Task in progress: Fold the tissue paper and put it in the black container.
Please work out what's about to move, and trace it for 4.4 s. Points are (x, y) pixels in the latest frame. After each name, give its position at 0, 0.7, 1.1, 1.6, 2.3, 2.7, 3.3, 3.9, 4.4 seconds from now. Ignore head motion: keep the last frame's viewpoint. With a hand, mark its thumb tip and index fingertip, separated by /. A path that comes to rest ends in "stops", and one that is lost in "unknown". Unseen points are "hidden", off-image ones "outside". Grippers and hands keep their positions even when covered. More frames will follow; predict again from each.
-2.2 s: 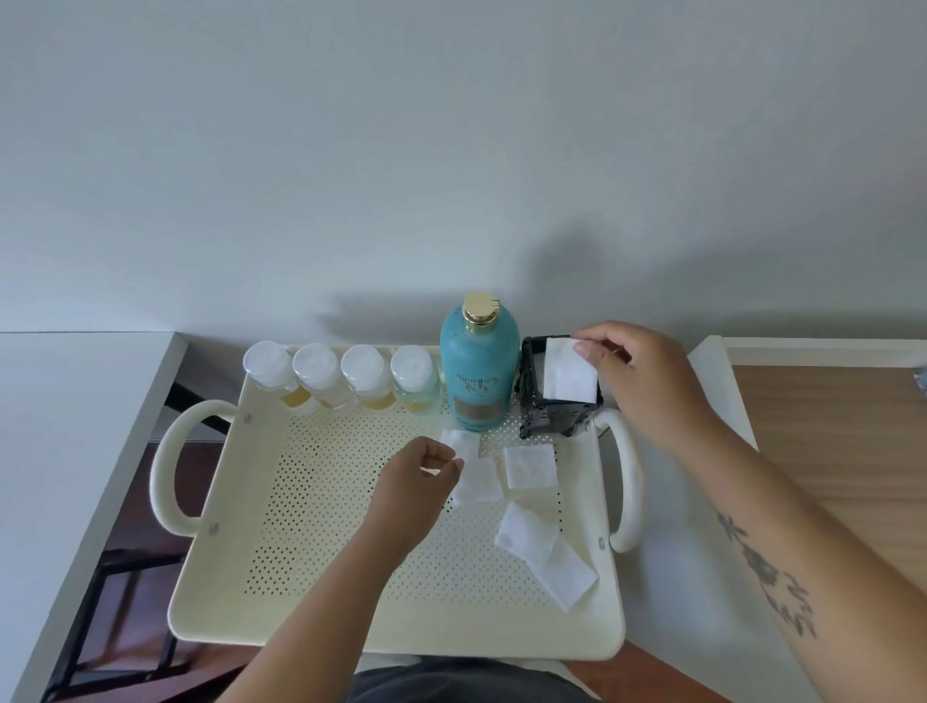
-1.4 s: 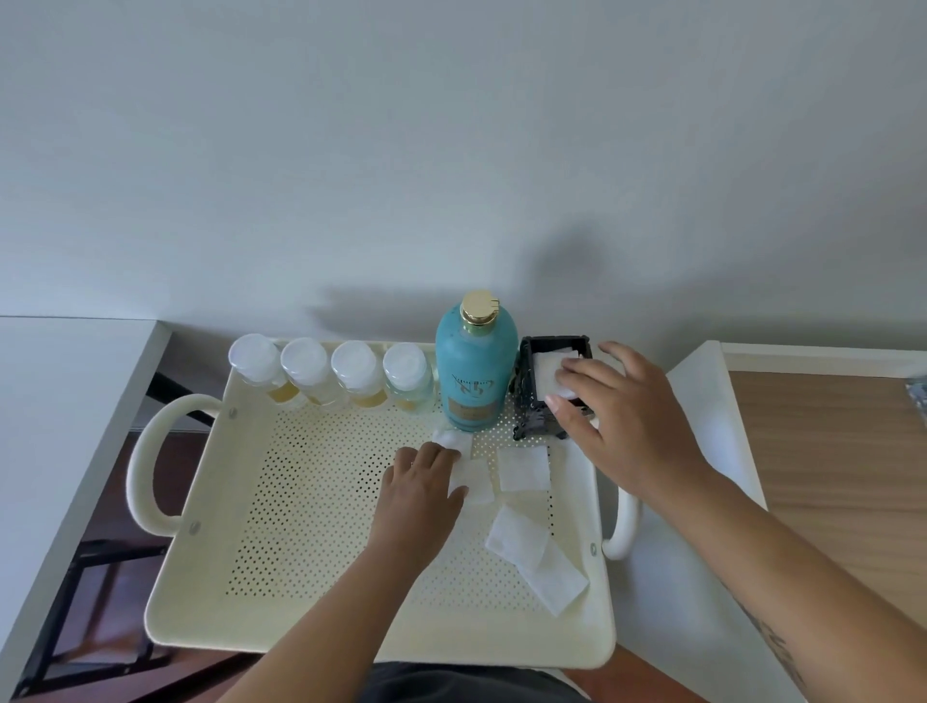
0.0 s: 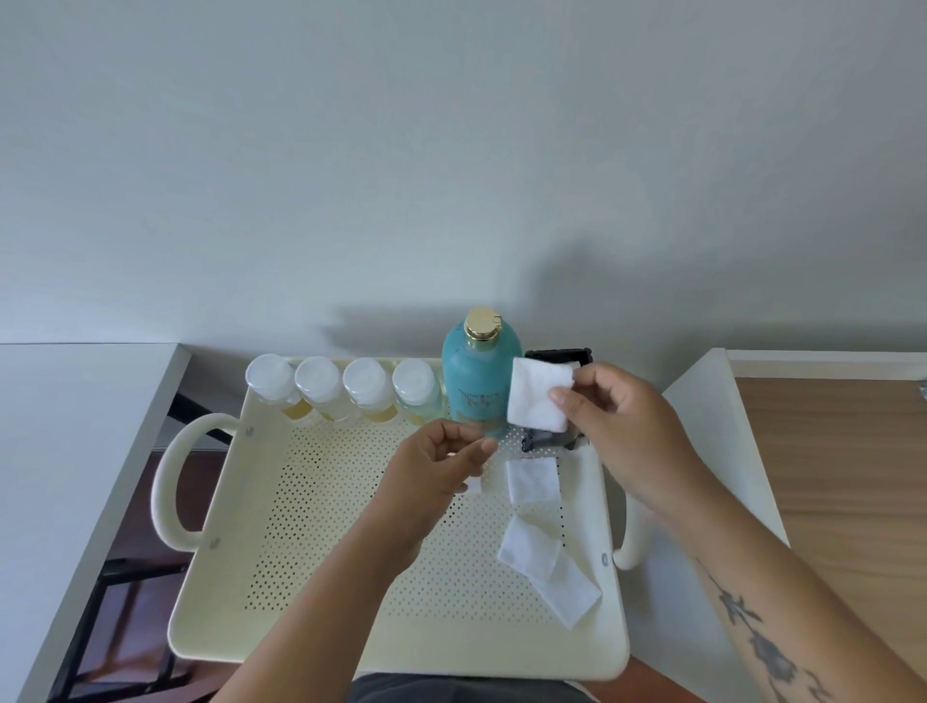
white square tissue pad: (539, 394) (561, 378) (558, 387) (559, 382) (559, 382) hidden hidden hidden hidden
white square tissue pad: (472, 481) (472, 481) (466, 466) (473, 464) (475, 457) (546, 372) (559, 384) stops
white square tissue pad: (529, 548) (529, 548) (529, 548) (529, 548) (529, 548) (529, 548) (529, 548) (521, 524) (522, 480)
left hand: (500, 442)/(485, 446) (456, 479)/(439, 438) (454, 462)/(441, 446) (455, 462)/(458, 446) (467, 481)/(461, 457) (491, 533)/(491, 509) (535, 560)/(541, 513) (530, 535)/(512, 525) (540, 496)/(530, 489)
right hand: (555, 389)/(557, 398) (569, 398)/(570, 376) (548, 411)/(566, 403) (563, 411)/(570, 395) (535, 445)/(531, 446) (587, 352)/(587, 352) (559, 419)/(567, 399) (590, 425)/(590, 411) (548, 473)/(542, 475)

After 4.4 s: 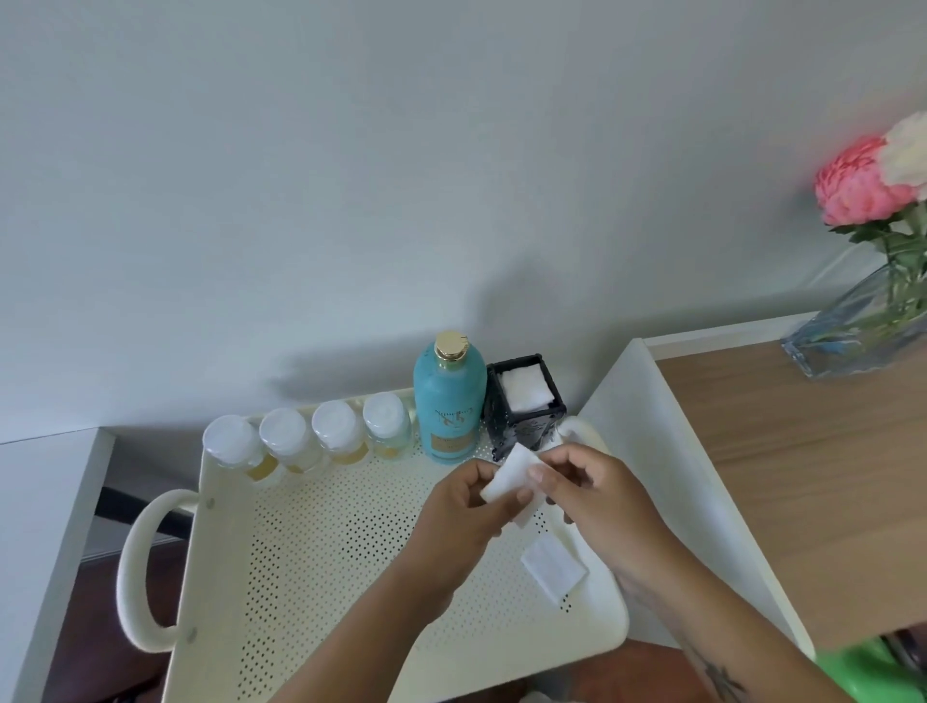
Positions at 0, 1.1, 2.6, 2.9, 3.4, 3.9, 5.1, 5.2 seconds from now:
white square tissue pad: (527, 510) (527, 510) (522, 479) (539, 449) (552, 393) (524, 386) stops
white square tissue pad: (514, 478) (528, 381) (529, 383) (529, 383) (529, 383) hidden hidden hidden
white square tissue pad: (553, 567) (553, 567) (553, 567) (553, 567) (553, 567) (553, 567) (495, 484) (500, 471)
left hand: (531, 490)/(518, 488) (502, 514)/(498, 484) (496, 482)/(497, 479) (508, 453)/(511, 449) (524, 501)/(517, 494) (545, 558)/(533, 532) (490, 496)/(484, 491) (495, 481)/(489, 476)
right hand: (533, 469)/(528, 472) (543, 410)/(534, 396) (546, 486)/(544, 469) (557, 441)/(563, 428) (564, 373)/(563, 382) (536, 356)/(537, 346) (520, 432)/(523, 415) (518, 425)/(520, 408)

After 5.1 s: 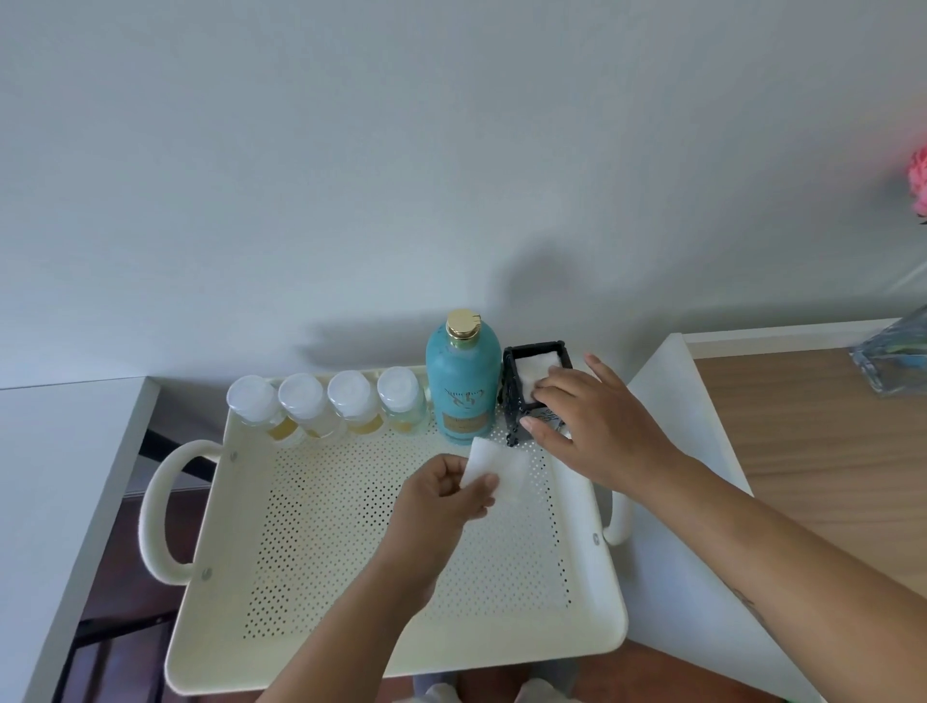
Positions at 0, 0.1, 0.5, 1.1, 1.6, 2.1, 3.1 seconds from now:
white square tissue pad: (495, 470) (500, 458) (537, 432) (540, 365) (537, 369) (532, 374) (530, 372)
left hand: (492, 481)/(487, 475) (498, 467)/(492, 461) (527, 433)/(526, 430) (444, 524)/(424, 483) (430, 518)/(403, 472) (429, 517)/(403, 469) (405, 521)/(380, 471)
right hand: (531, 420)/(537, 403) (528, 412)/(534, 395) (538, 418)/(535, 420) (549, 346)/(553, 356) (559, 371)/(566, 341) (527, 417)/(532, 390) (528, 419)/(533, 392)

